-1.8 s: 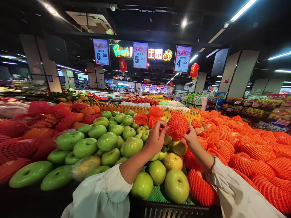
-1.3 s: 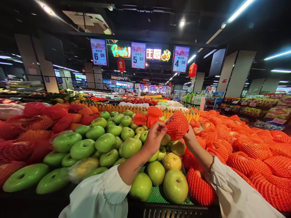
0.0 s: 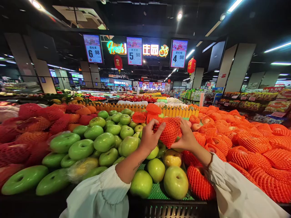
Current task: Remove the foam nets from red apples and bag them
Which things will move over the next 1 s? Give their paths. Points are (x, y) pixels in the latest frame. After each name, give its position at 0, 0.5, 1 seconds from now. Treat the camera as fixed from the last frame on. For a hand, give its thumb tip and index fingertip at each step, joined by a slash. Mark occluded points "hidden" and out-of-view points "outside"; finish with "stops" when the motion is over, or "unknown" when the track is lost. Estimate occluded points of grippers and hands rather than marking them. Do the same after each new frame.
left hand: (163, 123)/(158, 129) (161, 120)/(153, 119) (170, 129)/(159, 117)

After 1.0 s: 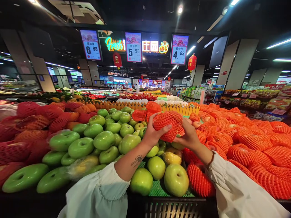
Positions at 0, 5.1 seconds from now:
left hand: (171, 127)/(160, 115) (188, 163)/(185, 163)
right hand: (169, 136)/(171, 118) (177, 125)/(175, 119)

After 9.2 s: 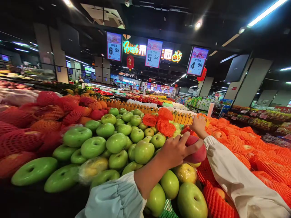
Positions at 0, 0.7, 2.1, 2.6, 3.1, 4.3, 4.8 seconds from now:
large red apple: (195, 150) (193, 144) (180, 130) (188, 139) (196, 152) (196, 148) (198, 146)
orange foam net: (165, 114) (186, 118) (208, 191) (217, 172) (217, 171) (211, 160) (207, 158)
left hand: (187, 155)/(200, 141) (187, 152)/(196, 138) (192, 137)/(174, 117) (204, 154)/(187, 130) (199, 147)/(197, 148) unknown
right hand: (188, 123)/(190, 117) (187, 118)/(190, 110) (197, 171)/(191, 166) (199, 146)/(200, 142) (208, 137)/(199, 139) (211, 143)/(193, 139) (202, 136)/(194, 132)

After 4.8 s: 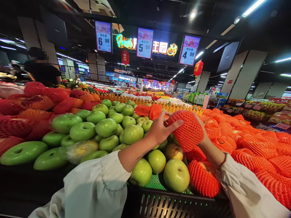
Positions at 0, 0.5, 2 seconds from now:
orange foam net: (186, 129) (180, 124) (183, 127)
left hand: (182, 121)/(173, 119) (169, 107)/(165, 114) (183, 140)/(179, 114)
right hand: (188, 116)/(182, 115) (178, 137)/(181, 115) (198, 125)/(179, 124)

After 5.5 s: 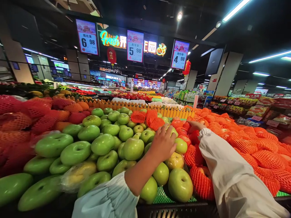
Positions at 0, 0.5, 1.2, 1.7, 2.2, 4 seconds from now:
left hand: (176, 143)/(173, 136) (176, 143)/(173, 136) (177, 146)/(173, 138) (177, 146)/(173, 139) (177, 147)/(174, 140) (180, 135)/(181, 123)

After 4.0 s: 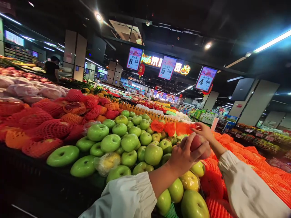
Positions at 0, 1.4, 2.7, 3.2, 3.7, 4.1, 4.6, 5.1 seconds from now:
small red apple: (196, 143) (191, 151) (197, 160) (197, 158) (200, 151) (200, 151) (200, 151) (194, 151)
orange foam net: (184, 128) (220, 164) hidden (215, 158) (206, 153) (201, 151) (199, 153) (195, 155)
left hand: (201, 155)/(205, 143) (192, 159)/(189, 138) (200, 168)/(203, 145) (202, 169)/(200, 146) (194, 156)/(195, 141) (191, 143)/(187, 144) (188, 154)/(189, 143) unknown
right hand: (190, 128)/(195, 127) (218, 154)/(206, 149) unknown

